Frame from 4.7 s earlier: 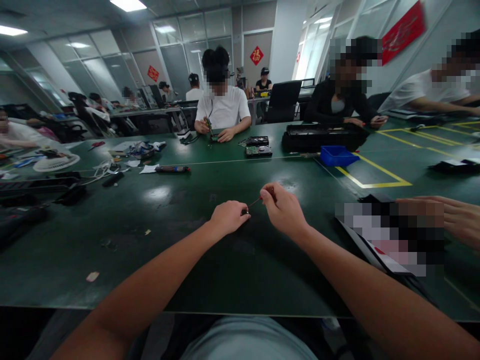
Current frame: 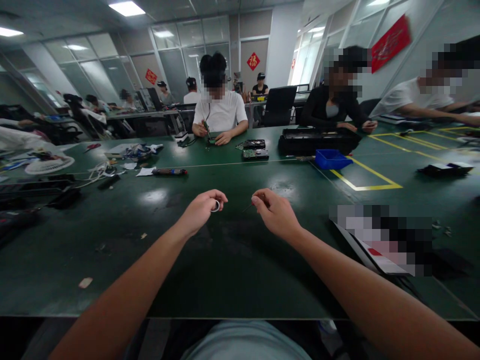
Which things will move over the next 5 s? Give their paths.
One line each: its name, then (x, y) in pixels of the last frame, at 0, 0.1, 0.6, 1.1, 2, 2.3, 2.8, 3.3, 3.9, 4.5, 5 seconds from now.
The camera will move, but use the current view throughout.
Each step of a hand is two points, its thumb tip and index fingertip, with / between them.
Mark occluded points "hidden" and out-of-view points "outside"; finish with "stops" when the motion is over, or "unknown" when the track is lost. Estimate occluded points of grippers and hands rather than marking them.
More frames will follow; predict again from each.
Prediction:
black cylindrical housing with silver rim: (216, 205) (229, 210) (235, 216) (231, 208) stops
left hand: (218, 207)/(226, 203) (231, 210)/(240, 208) (237, 222)/(244, 213) (235, 213)/(238, 201) stops
right hand: (254, 198)/(252, 200) (254, 198)/(252, 198) (252, 199)/(252, 202) (261, 191)/(258, 191) (257, 192)/(259, 198) (253, 199)/(258, 203) (258, 195)/(256, 193) (266, 186)/(263, 193) (260, 192)/(258, 195) (256, 198)/(253, 197) (257, 198)/(251, 198)

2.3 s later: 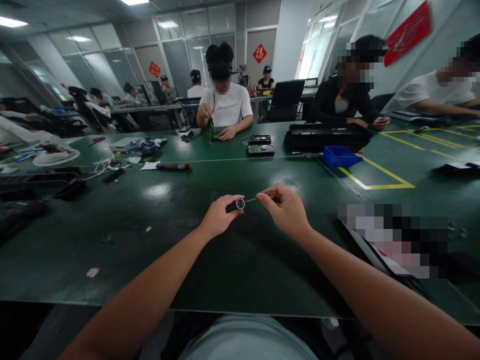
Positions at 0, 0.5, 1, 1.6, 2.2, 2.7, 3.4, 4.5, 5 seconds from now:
right hand: (259, 195)/(264, 199) (265, 191)/(262, 188) (273, 181)/(269, 188) (266, 188)/(264, 190) (262, 193)/(259, 193) (263, 194)/(257, 194) (266, 191)/(259, 189) (264, 190)/(258, 194) (266, 191)/(261, 187)

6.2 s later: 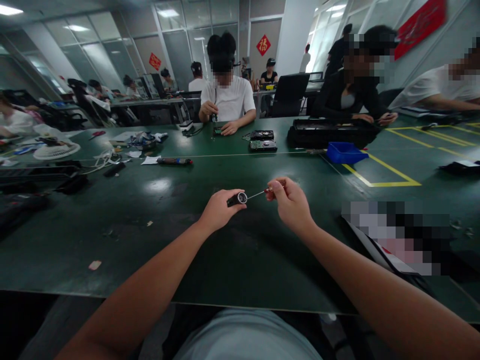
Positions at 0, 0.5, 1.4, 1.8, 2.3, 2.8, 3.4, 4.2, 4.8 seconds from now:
black cylindrical housing with silver rim: (238, 199) (237, 200) (237, 200) (237, 200) (237, 199) (238, 200) (238, 202) (233, 192) (244, 208)
left hand: (245, 206)/(244, 191) (244, 206)/(244, 192) (243, 207)/(244, 194) (242, 207)/(245, 194) (243, 207)/(245, 193) (244, 207)/(246, 193) (244, 209)/(246, 195) (242, 198)/(241, 189) (258, 216)/(251, 210)

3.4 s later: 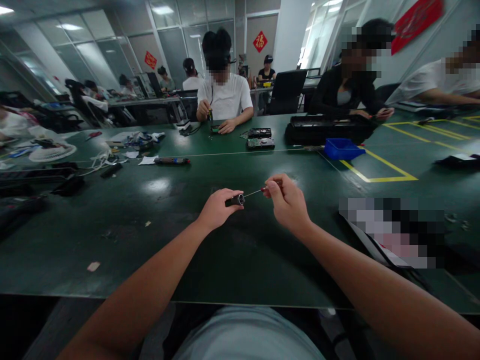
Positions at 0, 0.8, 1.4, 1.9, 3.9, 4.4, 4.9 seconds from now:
black cylindrical housing with silver rim: (235, 200) (231, 191) (242, 206) (247, 205) hidden hidden (68, 202)
left hand: (243, 207)/(244, 193) (239, 196)/(239, 187) (256, 214)/(249, 208) (257, 211)/(253, 208) unknown

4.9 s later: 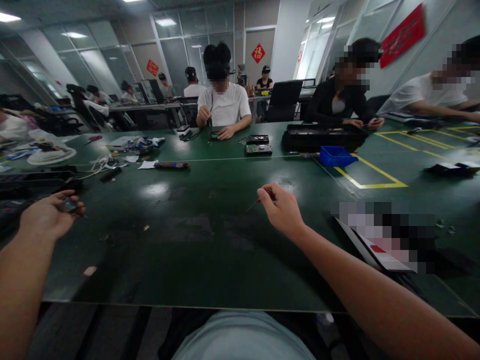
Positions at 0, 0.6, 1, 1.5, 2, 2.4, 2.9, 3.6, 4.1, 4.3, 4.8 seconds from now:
small red-handled screwdriver: (258, 200) (258, 199) (260, 189) (259, 193) (257, 195) (257, 197) (258, 197) (261, 193) (259, 195) stops
black cylindrical housing with silver rim: (68, 205) (198, 194) (239, 206) (233, 205) stops
left hand: (72, 204)/(71, 195) (199, 192)/(207, 185) (242, 213)/(248, 203) (237, 210)/(242, 197) stops
right hand: (259, 190)/(259, 196) (261, 189)/(260, 195) (263, 188)/(260, 186) (267, 185)/(263, 188) (261, 188)/(261, 191) (261, 193)/(257, 193) (263, 189)/(256, 191) (269, 181)/(265, 187) (267, 185)/(263, 190) (267, 185)/(263, 189) (259, 188)/(263, 198)

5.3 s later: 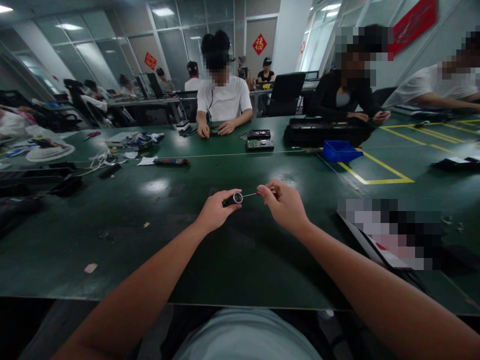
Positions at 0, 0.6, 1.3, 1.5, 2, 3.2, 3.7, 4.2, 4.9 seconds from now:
right hand: (259, 186)/(261, 196) (263, 186)/(258, 190) (263, 186)/(258, 182) (262, 185)/(258, 183) (260, 187)/(261, 187) (269, 177)/(267, 186) (266, 181)/(264, 188) (263, 186)/(261, 191) (265, 186)/(264, 191)

